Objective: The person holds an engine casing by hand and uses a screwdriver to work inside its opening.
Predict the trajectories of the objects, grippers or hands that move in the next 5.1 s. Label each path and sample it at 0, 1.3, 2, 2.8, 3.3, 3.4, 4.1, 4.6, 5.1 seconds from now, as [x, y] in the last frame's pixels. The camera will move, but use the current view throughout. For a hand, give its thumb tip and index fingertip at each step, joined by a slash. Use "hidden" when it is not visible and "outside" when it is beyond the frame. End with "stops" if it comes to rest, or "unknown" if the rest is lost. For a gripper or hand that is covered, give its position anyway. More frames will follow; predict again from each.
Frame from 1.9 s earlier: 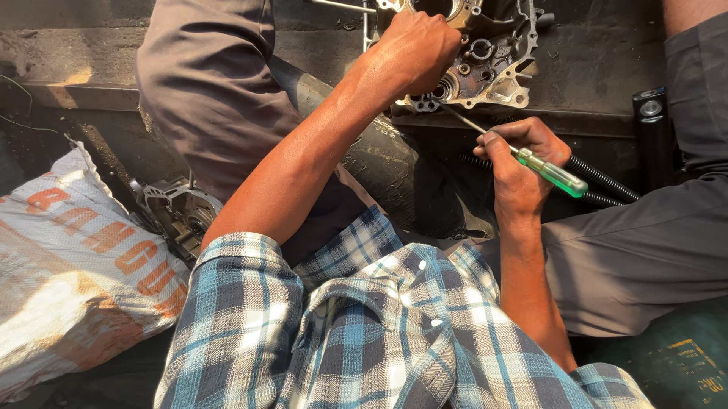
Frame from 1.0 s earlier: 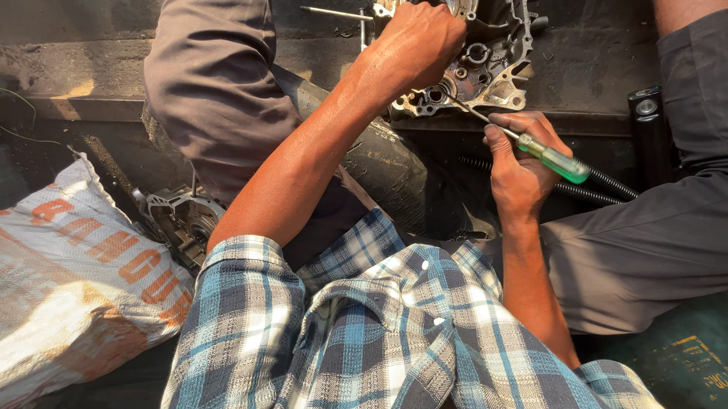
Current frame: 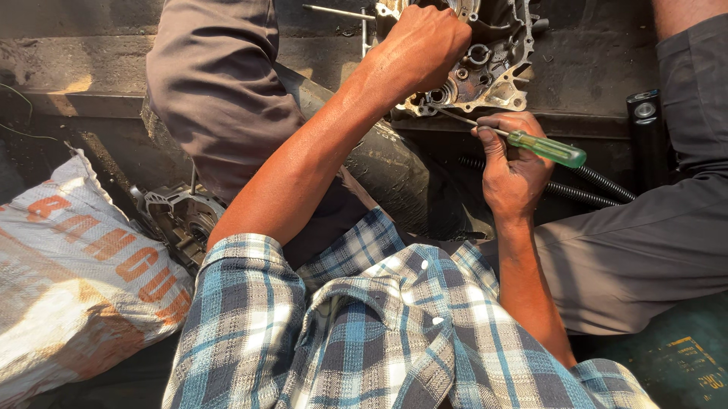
green-handled screwdriver: [510, 135] [497, 160] [486, 162] [500, 155] [500, 154] [500, 152] [504, 151] [512, 142] [515, 143]
left hand: [430, 52]/[437, 54] [418, 62]/[424, 64] [414, 70]/[420, 71] [416, 72]/[419, 74] [411, 67]/[417, 68] [410, 68]/[419, 67] [410, 77]/[409, 71] [406, 75]/[410, 75] [408, 84]/[410, 80]
right hand: [477, 127]/[482, 123] [477, 147]/[479, 142] [465, 147]/[467, 146] [477, 145]/[477, 140] [477, 143]/[477, 138] [478, 142]/[477, 137] [481, 139]/[480, 134] [498, 132]/[495, 132] [499, 130]/[494, 129]

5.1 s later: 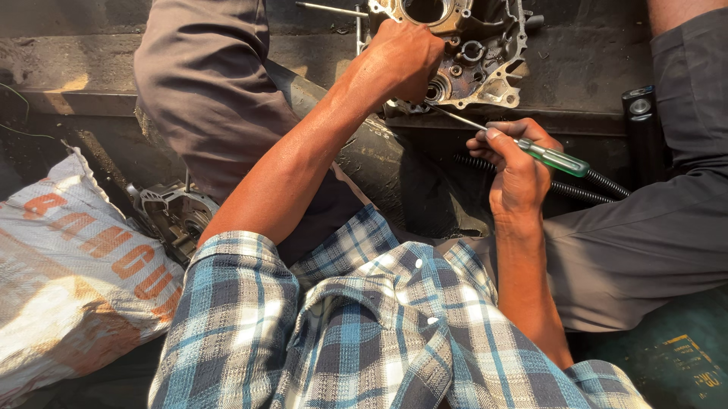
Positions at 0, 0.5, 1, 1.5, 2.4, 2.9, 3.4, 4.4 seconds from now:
green-handled screwdriver: [512, 140] [507, 146] [503, 136] [509, 110] [512, 115] [524, 44] [515, 48] [522, 94]
left hand: [405, 81]/[408, 77] [404, 70]/[410, 68] [397, 54]/[405, 50] [401, 58]/[406, 55] [415, 58]/[408, 62] [415, 62]/[419, 67] [417, 61]/[416, 66] [405, 72]/[414, 74]
right hand: [496, 127]/[491, 126] [485, 133]/[482, 129] [476, 124]/[480, 122] [501, 102]/[502, 108] [496, 104]/[499, 108] [490, 53]/[503, 44] [491, 51]/[506, 41] [493, 90]/[521, 80]

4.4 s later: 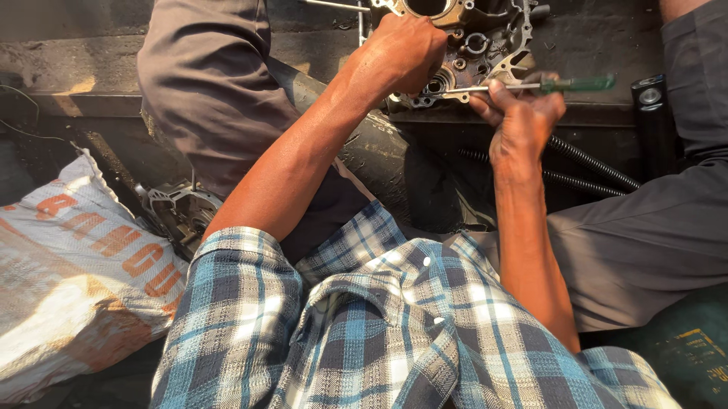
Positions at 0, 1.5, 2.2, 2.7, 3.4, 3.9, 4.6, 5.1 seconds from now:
green-handled screwdriver: [527, 86] [514, 97] [534, 89] [528, 77] [493, 126] [505, 117] [524, 110] [514, 118]
left hand: [407, 68]/[416, 69] [403, 82]/[414, 69] [423, 73]/[416, 59] [400, 45]/[420, 28] [410, 47]/[422, 41] [419, 43]/[429, 36] [418, 43]/[420, 43] [420, 41]/[419, 42]
right hand: [496, 83]/[525, 72] [492, 88]/[511, 86] [507, 83]/[544, 74] [485, 73]/[524, 65] [477, 113]/[497, 119] [480, 106]/[504, 107] [491, 97]/[521, 100] [473, 102]/[504, 108]

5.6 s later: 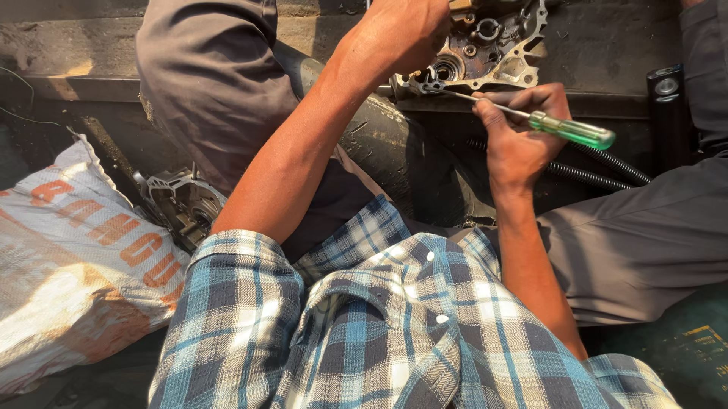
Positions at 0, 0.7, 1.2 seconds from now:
green-handled screwdriver: [526, 116] [433, 169] [468, 148]
right hand: [483, 94]/[516, 99] [425, 141]/[432, 159] [450, 116]/[458, 132]

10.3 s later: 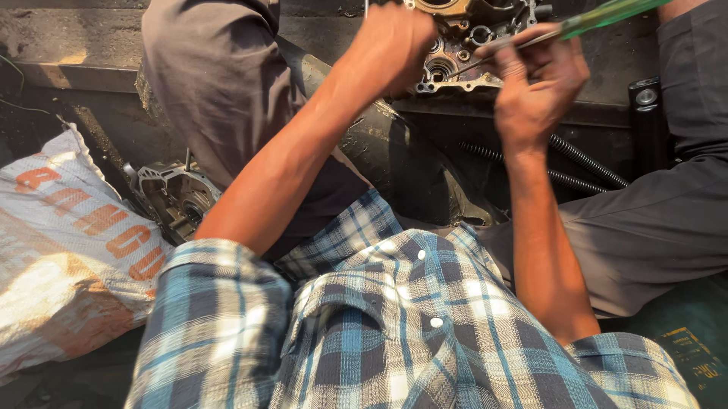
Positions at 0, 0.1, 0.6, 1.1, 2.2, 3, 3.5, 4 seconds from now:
green-handled screwdriver: [553, 33] [576, 27] [512, 42] [499, 37] [571, 37] [561, 54] [563, 59] [573, 58]
left hand: [402, 59]/[408, 52] [407, 75]/[416, 68] [407, 86]/[411, 80] [415, 82]/[409, 76] [403, 89]/[421, 6] [402, 94]/[412, 8] [401, 96]/[406, 24] [402, 93]/[405, 6]
right hand: [502, 39]/[516, 38] [526, 26]/[539, 27] [496, 41]/[505, 37] [488, 32]/[492, 31] [521, 48]/[553, 33] [498, 56]/[524, 57] [497, 63]/[528, 57] [504, 58]/[534, 53]

